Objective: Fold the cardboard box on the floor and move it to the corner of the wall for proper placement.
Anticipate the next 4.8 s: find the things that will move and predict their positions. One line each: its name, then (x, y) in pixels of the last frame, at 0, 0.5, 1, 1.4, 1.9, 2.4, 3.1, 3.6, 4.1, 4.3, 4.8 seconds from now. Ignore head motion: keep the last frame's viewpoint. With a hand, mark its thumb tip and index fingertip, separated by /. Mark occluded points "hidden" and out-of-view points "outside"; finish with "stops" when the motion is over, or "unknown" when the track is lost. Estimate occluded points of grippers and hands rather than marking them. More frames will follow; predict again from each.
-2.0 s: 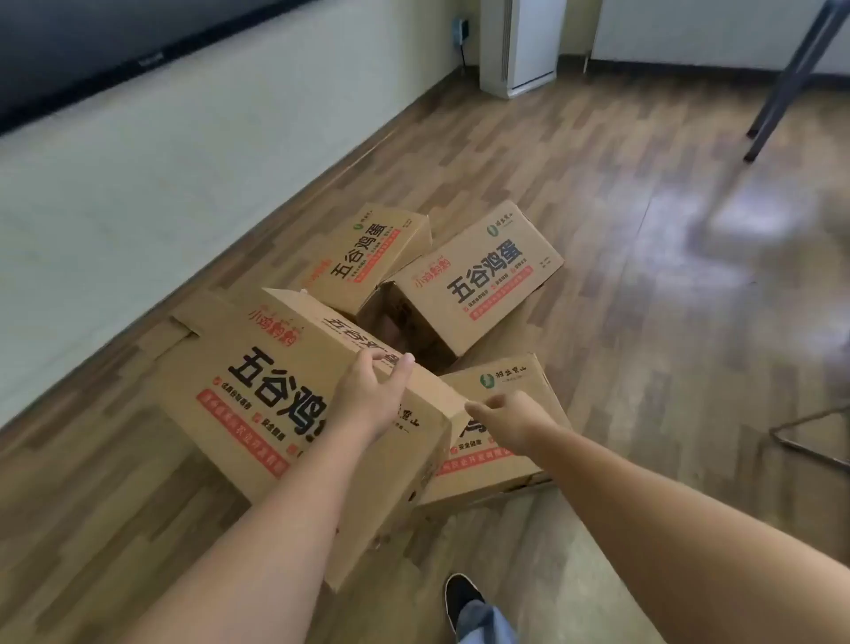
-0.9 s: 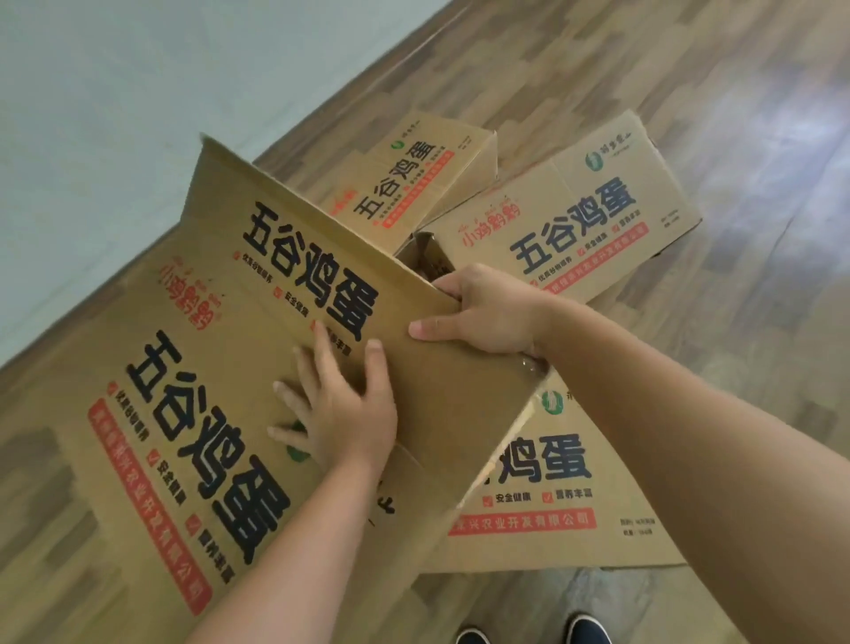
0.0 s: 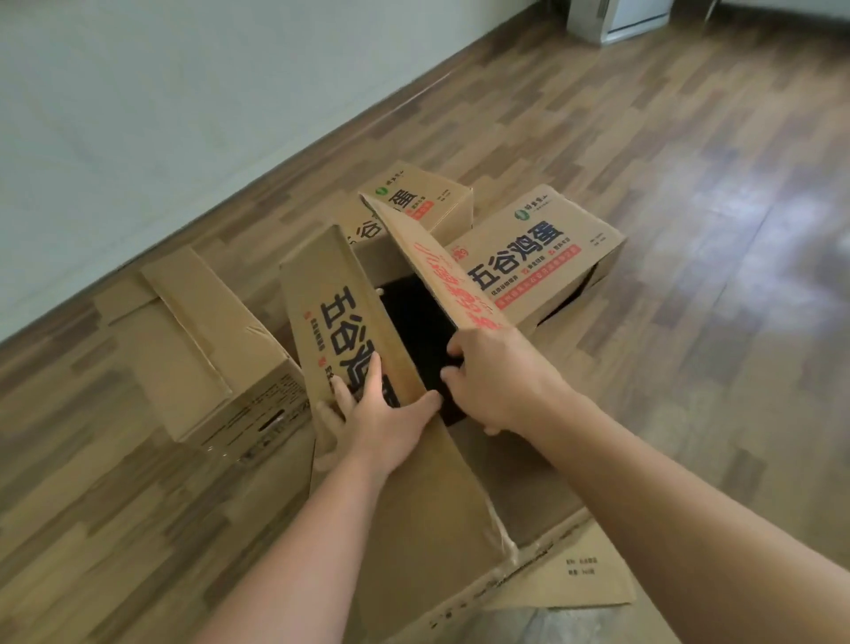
brown printed cardboard egg box: (425, 425) (435, 449) (429, 460) (444, 457) outside hidden outside outside outside outside outside
left hand: (441, 384)/(369, 345) (412, 467)/(340, 397) (373, 442)/(329, 443) (385, 443)/(352, 445) (658, 71)/(473, 132) unknown
right hand: (446, 365)/(452, 367) (501, 382)/(485, 326) (463, 421)/(497, 402) (480, 411)/(508, 392) outside unknown

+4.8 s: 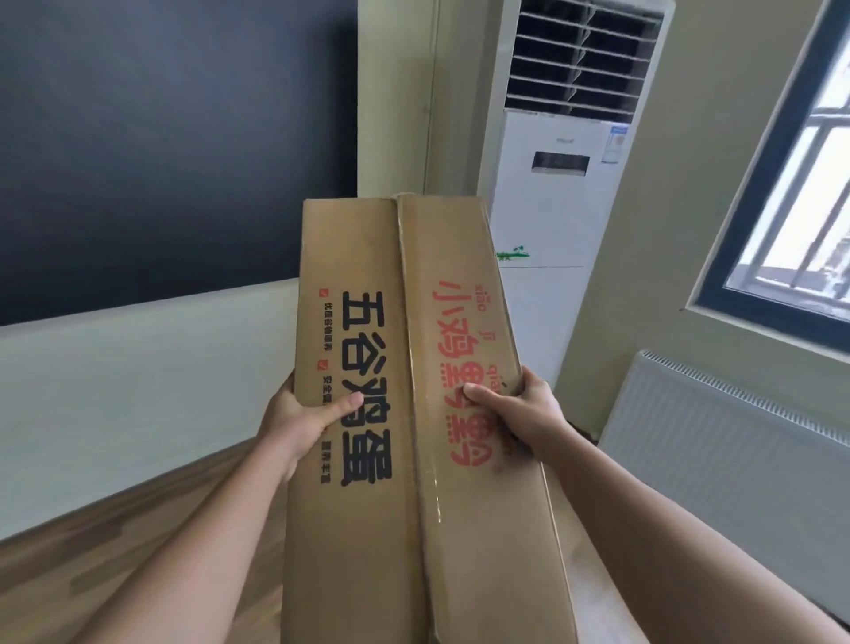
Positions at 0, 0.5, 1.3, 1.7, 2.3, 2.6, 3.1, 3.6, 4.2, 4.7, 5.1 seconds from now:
brown printed cardboard egg box: (418, 412) (400, 329) (388, 371) (387, 402) (383, 395) (380, 385) (380, 385) hidden hidden hidden hidden
left hand: (366, 392)/(331, 382) (373, 320)/(347, 330) (374, 374)/(360, 381) (373, 407)/(360, 412) (367, 396)/(353, 402) (354, 385)/(332, 397) (272, 358)/(255, 371) (71, 452)/(45, 489) outside unknown
right hand: (462, 389)/(487, 376) (422, 318)/(434, 315) (398, 365)/(402, 366) (392, 390)/(400, 392) (389, 385)/(398, 382) (371, 376)/(377, 370) (292, 350)/(289, 349) (107, 431)/(105, 441) outside outside outside

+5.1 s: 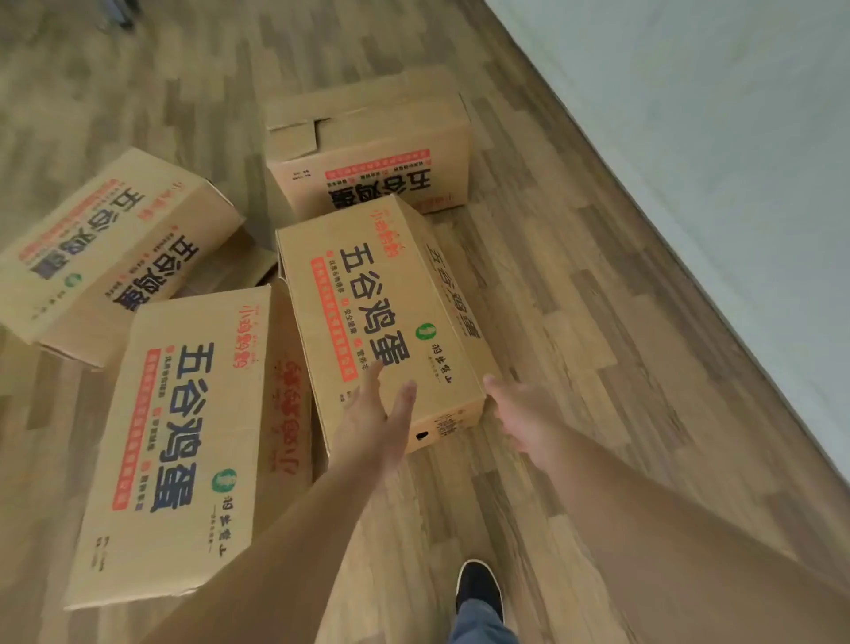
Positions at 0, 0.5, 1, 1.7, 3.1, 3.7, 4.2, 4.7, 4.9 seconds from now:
brown printed cardboard egg box: (382, 319) (382, 319) (438, 300) (448, 334) (437, 392) (641, 385) outside hidden hidden
left hand: (408, 373)/(377, 351) (414, 355)/(388, 348) (386, 307)/(371, 311) (418, 396)/(391, 334) (401, 384)/(387, 377) (613, 380)/(564, 333) outside unknown
right hand: (488, 374)/(494, 395) (495, 370)/(490, 377) (471, 334)/(466, 328) (467, 349)/(502, 299) (456, 372)/(499, 356) (762, 440)/(847, 432) unknown

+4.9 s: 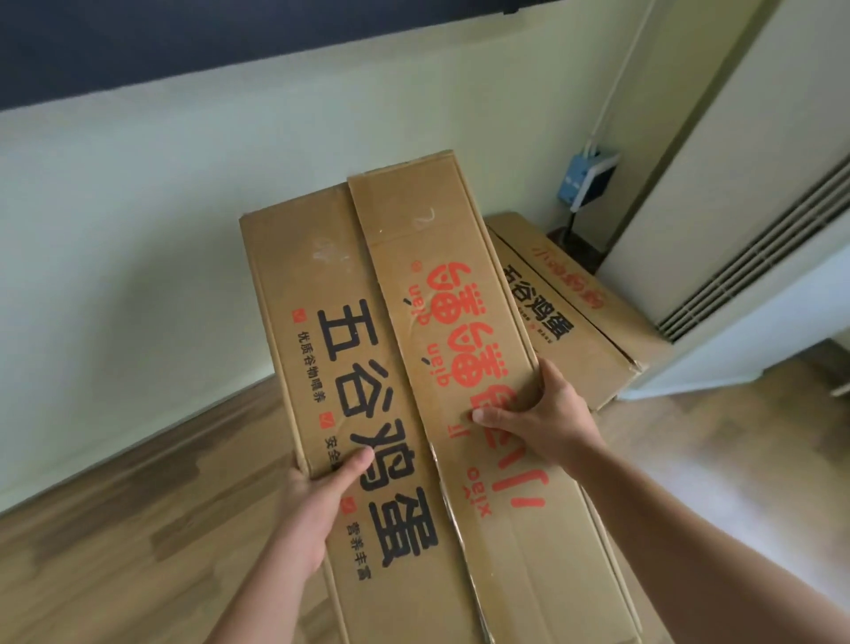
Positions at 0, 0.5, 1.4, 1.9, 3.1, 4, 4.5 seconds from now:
brown printed cardboard egg box: (418, 412) (457, 333) (467, 352) (475, 345) hidden hidden hidden
left hand: (372, 450)/(337, 450) (437, 368)/(407, 380) (447, 365)/(426, 377) (424, 339)/(383, 354) unknown
right hand: (469, 414)/(515, 361) (495, 336)/(517, 307) (491, 341)/(501, 319) (470, 327)/(475, 306) unknown

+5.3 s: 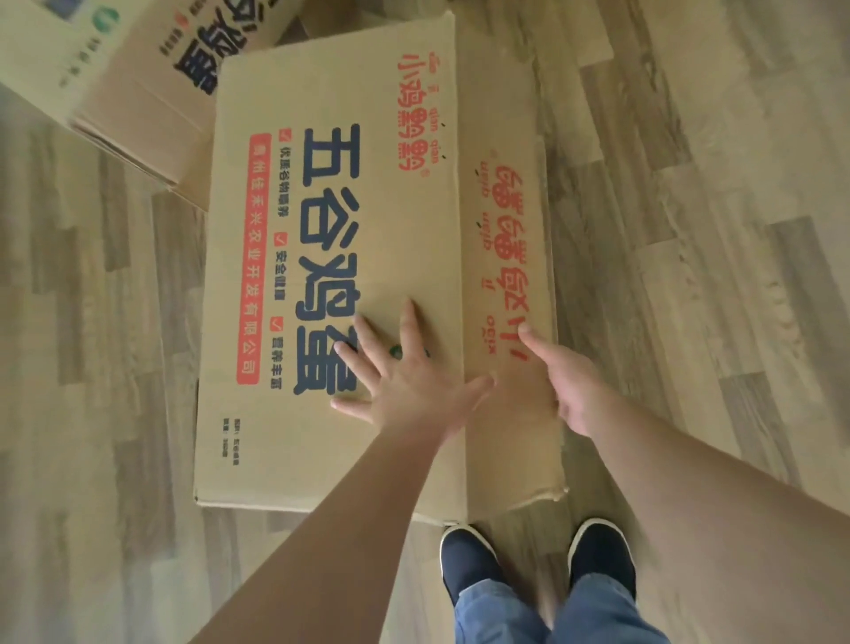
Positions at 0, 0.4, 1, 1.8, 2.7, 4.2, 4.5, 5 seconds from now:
brown printed cardboard egg box: (379, 279) (442, 253) (603, 257) (581, 321) (720, 278) hidden hidden hidden
left hand: (496, 370)/(402, 298) (478, 265)/(394, 232) (622, 222)/(475, 211) (544, 286)/(422, 279) (677, 248)/(578, 221) unknown
right hand: (515, 316)/(524, 345) (559, 220)/(550, 231) (532, 316)/(544, 295) (648, 240)/(654, 242) outside unknown

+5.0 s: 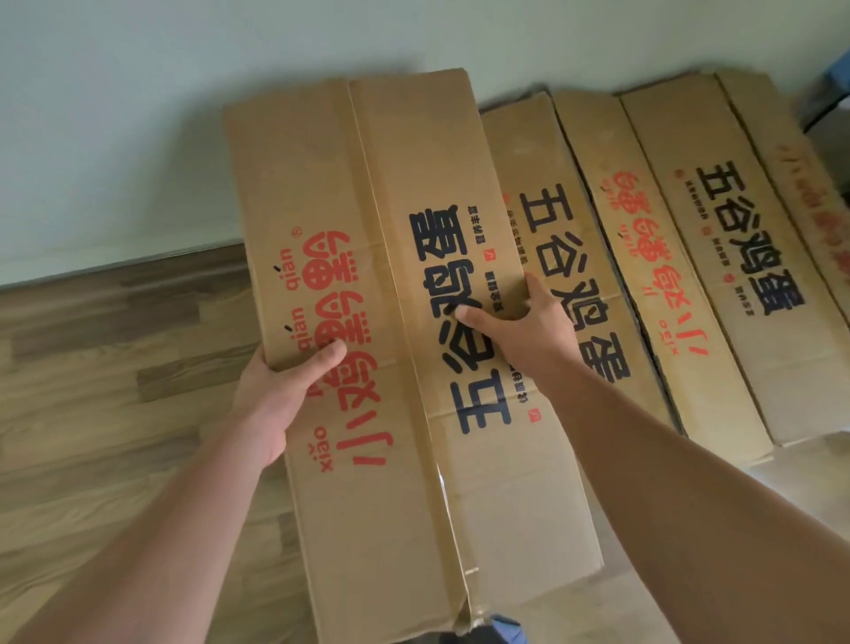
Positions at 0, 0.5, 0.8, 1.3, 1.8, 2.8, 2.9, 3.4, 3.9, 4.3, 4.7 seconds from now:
brown printed cardboard egg box: (405, 352) (411, 356) (412, 342) (402, 356) (297, 436) hidden hidden hidden hidden hidden hidden
left hand: (351, 342)/(315, 336) (372, 358)/(334, 363) (358, 319)/(324, 322) (353, 341)/(298, 330) outside unknown
right hand: (456, 303)/(520, 272) (454, 330)/(517, 300) (437, 294)/(473, 256) (425, 298)/(451, 262) (2, 457)/(101, 343) unknown

